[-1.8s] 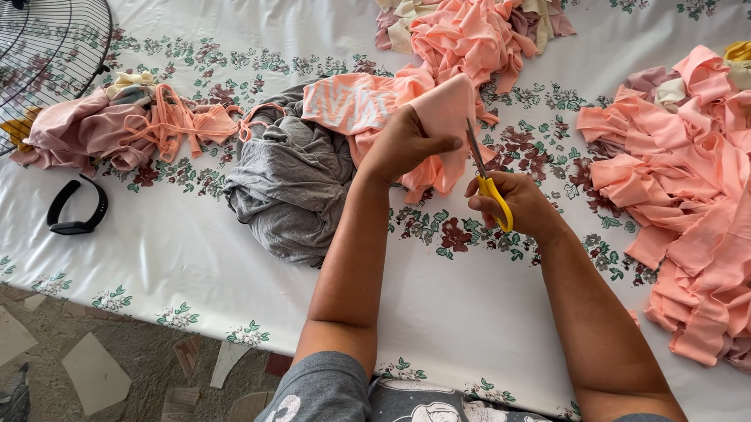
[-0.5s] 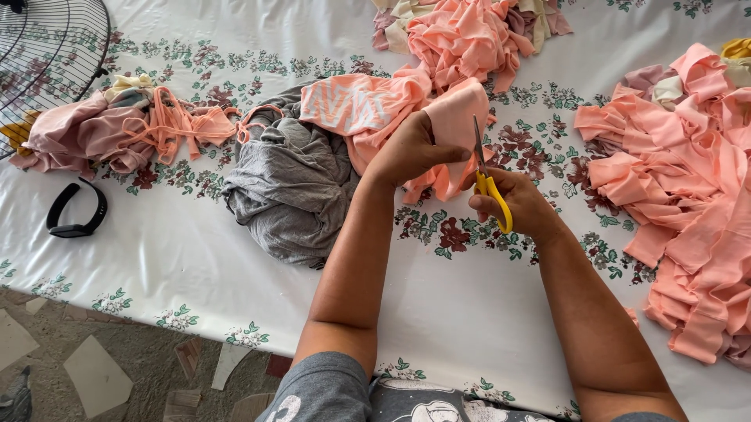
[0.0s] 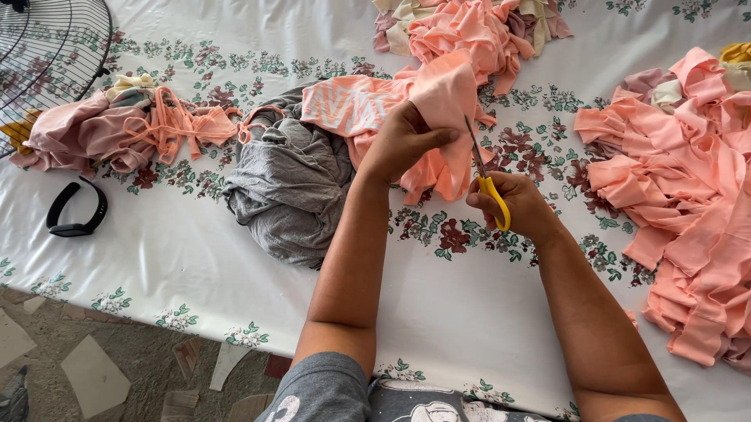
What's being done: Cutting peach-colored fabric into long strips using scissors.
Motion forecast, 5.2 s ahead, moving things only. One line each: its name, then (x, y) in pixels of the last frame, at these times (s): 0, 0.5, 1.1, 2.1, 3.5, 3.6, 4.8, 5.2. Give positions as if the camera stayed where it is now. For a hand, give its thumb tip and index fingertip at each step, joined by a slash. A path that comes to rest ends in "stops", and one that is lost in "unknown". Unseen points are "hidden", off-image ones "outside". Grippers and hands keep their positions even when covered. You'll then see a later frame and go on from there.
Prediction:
long peach fabric strip: (447, 105) (456, 105) (457, 105) (455, 93) (462, 100) (459, 99) (451, 95) (465, 104)
left hand: (454, 138)/(450, 120) (454, 142)/(448, 118) (453, 148)/(457, 113) (456, 140)/(450, 103) (463, 151)/(448, 88) (461, 150)/(448, 89) (459, 140)/(446, 92) (468, 151)/(456, 98)

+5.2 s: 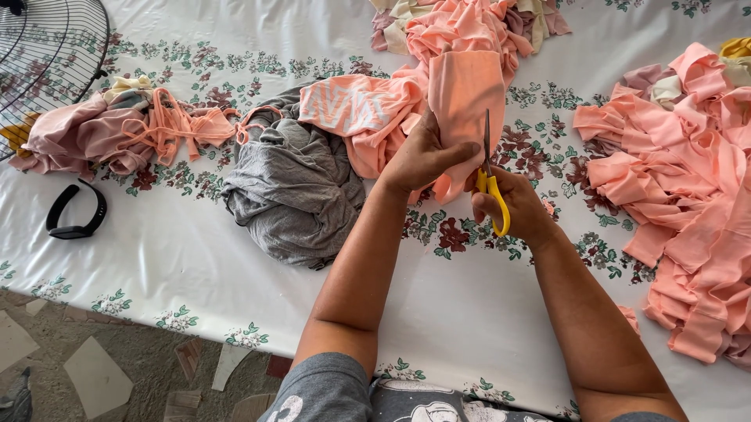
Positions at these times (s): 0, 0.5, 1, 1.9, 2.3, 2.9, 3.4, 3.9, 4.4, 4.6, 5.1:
yellow-handled scissors: (488, 178) (487, 178) (487, 174) (487, 170) (490, 166) (491, 164) (498, 164) (503, 161) (509, 157) (509, 157) (520, 157)
long peach fabric strip: (467, 105) (467, 120) (473, 117) (471, 113) (479, 118) (477, 125) (478, 126) (483, 130) (483, 136) (479, 151) (461, 169)
left hand: (469, 152)/(457, 99) (452, 112)/(454, 89) (438, 94)/(458, 86) (422, 93)/(457, 89) (436, 101)/(468, 97) (432, 101)/(464, 89) (450, 109)/(463, 92) (460, 113)/(475, 93) (460, 121)/(476, 111) (480, 128)/(496, 115) (467, 157)/(477, 127)
right hand: (471, 198)/(467, 193) (471, 197)/(467, 194) (467, 196)/(467, 180) (465, 190)/(471, 191) (470, 186)/(472, 190) (472, 181)/(468, 182) (473, 180)/(475, 187) (481, 177)/(478, 181) (483, 173)/(483, 182) (484, 171)/(485, 182) (481, 169)/(496, 153)

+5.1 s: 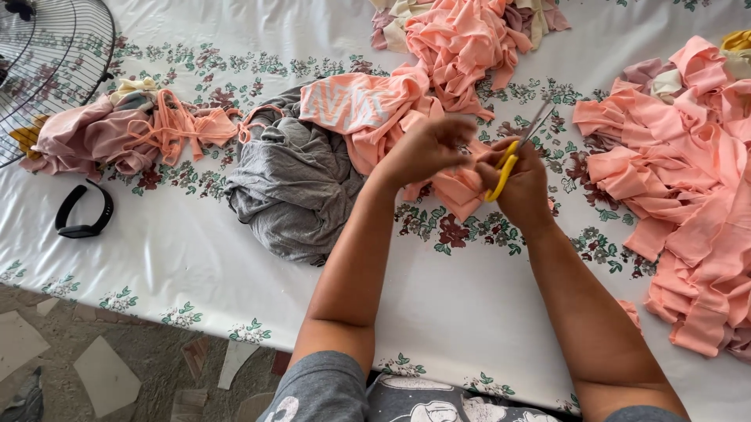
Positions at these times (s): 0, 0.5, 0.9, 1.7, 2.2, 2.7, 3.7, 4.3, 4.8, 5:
yellow-handled scissors: (514, 152) (507, 170) (490, 191) (464, 181) (464, 181) (479, 170) (520, 122) (507, 137) (531, 128) (531, 127)
long peach fabric strip: (458, 166) (442, 150) (454, 151) (476, 148) (465, 90) (469, 48) hidden hidden hidden hidden
left hand: (463, 155)/(472, 124) (433, 129)/(438, 123) (460, 127)/(455, 126) (471, 119)/(474, 111) (370, 41)/(376, 26) (456, 14)/outside (451, 196)/(458, 160) (446, 186)/(457, 177) (463, 179)/(475, 170) (472, 179)/(485, 174)
right hand: (477, 166)/(492, 150) (504, 179)/(522, 144) (511, 173)/(516, 172) (489, 157)/(481, 159) (547, 139)/(539, 127) (516, 158)/(515, 141) (538, 140)/(550, 133) (527, 144)/(542, 137) (541, 136)/(550, 138) (540, 131)/(545, 137)

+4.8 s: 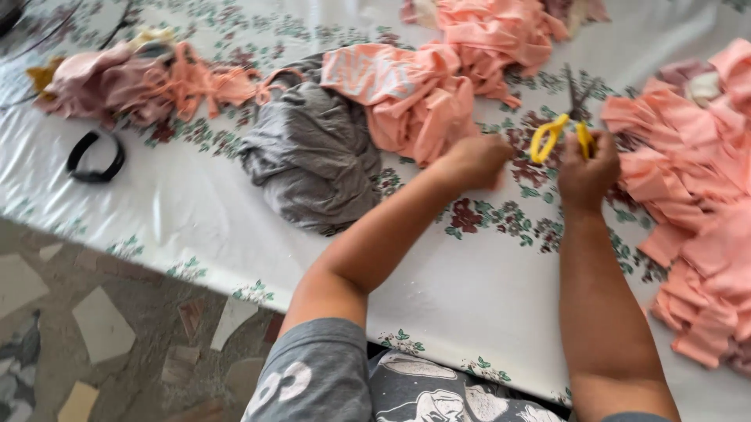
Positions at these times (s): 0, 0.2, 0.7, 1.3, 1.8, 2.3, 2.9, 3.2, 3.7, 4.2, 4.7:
yellow-handled scissors: (569, 121) (569, 121) (592, 128) (593, 134) (535, 157) (538, 167) (544, 183) stops
peach garment with white print: (407, 98) (407, 98) (407, 98) (407, 98) (419, 90) (505, 131) (488, 111) (472, 111) (456, 111) (437, 107) (471, 128)
small peach fabric scrap: (493, 176) (500, 177) (471, 158) (285, 59) stops
left hand: (487, 169)/(502, 162) (498, 169)/(512, 166) (465, 157)/(486, 145) (352, 75)/(373, 57) (463, 128)/(460, 110) (465, 95)/(473, 86) (372, 68)/(342, 21) (361, 73)/(339, 9) (367, 84)/outside (335, 71)/outside (357, 68)/(362, 0)
right hand: (574, 134)/(584, 137) (575, 129)/(579, 135) (582, 135)/(583, 140) (573, 139)/(578, 139) (547, 158)/(562, 146) (524, 151)/(526, 142) (635, 138)/(634, 111) (636, 146)/(631, 163) (529, 117)/(548, 89) (528, 109)/(534, 112) (496, 171)/(505, 152)

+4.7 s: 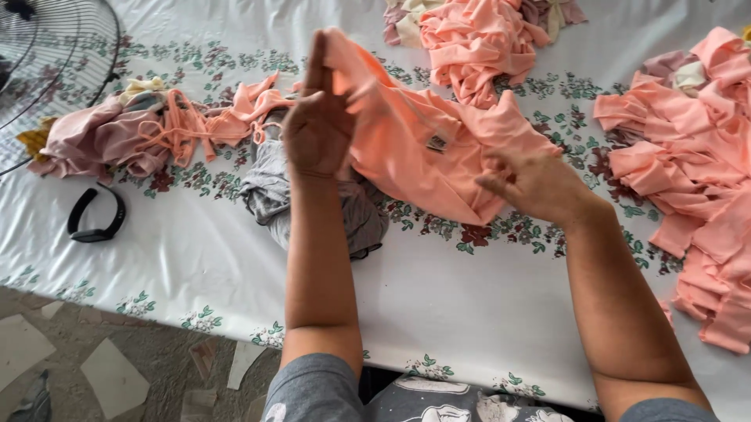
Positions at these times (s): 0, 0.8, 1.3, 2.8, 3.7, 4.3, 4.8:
yellow-handled scissors: (523, 189) (523, 189) (546, 152) (614, 105) (470, 122) (535, 129) (574, 125)
peach garment with white print: (440, 150) (424, 165) (438, 162) (467, 155) (436, 163) (444, 157) (443, 155)
left hand: (324, 104)/(321, 39) (388, 111)/(361, 48) (348, 93)/(343, 67) (409, 114)/(426, 101) (474, 113)/(482, 114) (486, 154)/(490, 97) (490, 150)/(485, 107)
right hand: (476, 183)/(483, 161) (537, 179)/(550, 158) (533, 170)/(559, 136) (613, 123)/(627, 122) (479, 150)/(492, 112) (494, 154)/(515, 135) (517, 138)/(546, 116)

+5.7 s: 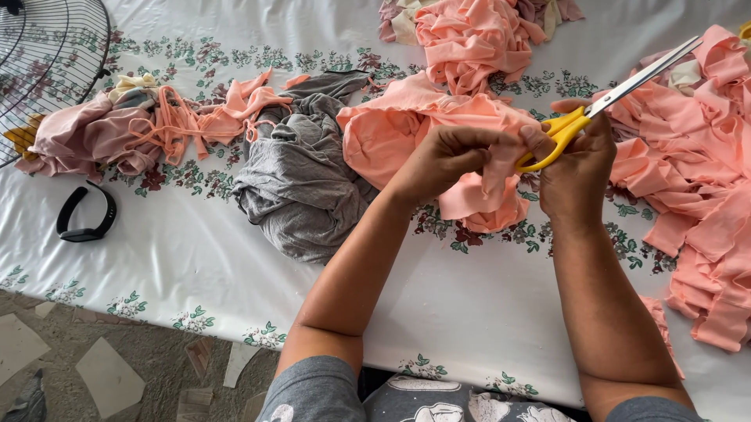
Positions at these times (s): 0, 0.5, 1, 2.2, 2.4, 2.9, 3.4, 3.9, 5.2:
yellow-handled scissors: (586, 116) (496, 194) (469, 195) (488, 171) (481, 191) (516, 142) (541, 136) (569, 128) (471, 183)
peach garment with white print: (437, 143) (447, 162) (443, 156) (445, 162) (441, 158) (430, 161) (434, 160) (438, 153) (442, 158)
left hand: (489, 155)/(510, 132) (435, 133)/(441, 85) (423, 113)/(419, 73) (439, 120)/(428, 71) (429, 112)/(423, 76) (456, 134)/(464, 110) (477, 151)/(481, 114) (484, 156)/(485, 98) (418, 111)/(418, 72)
right hand: (528, 127)/(558, 109) (494, 234)/(489, 215) (467, 228)/(455, 208) (480, 195)/(468, 160) (478, 225)/(460, 196) (471, 173)/(496, 131) (501, 147)/(505, 135) (510, 143)/(528, 125) (459, 224)/(463, 190)

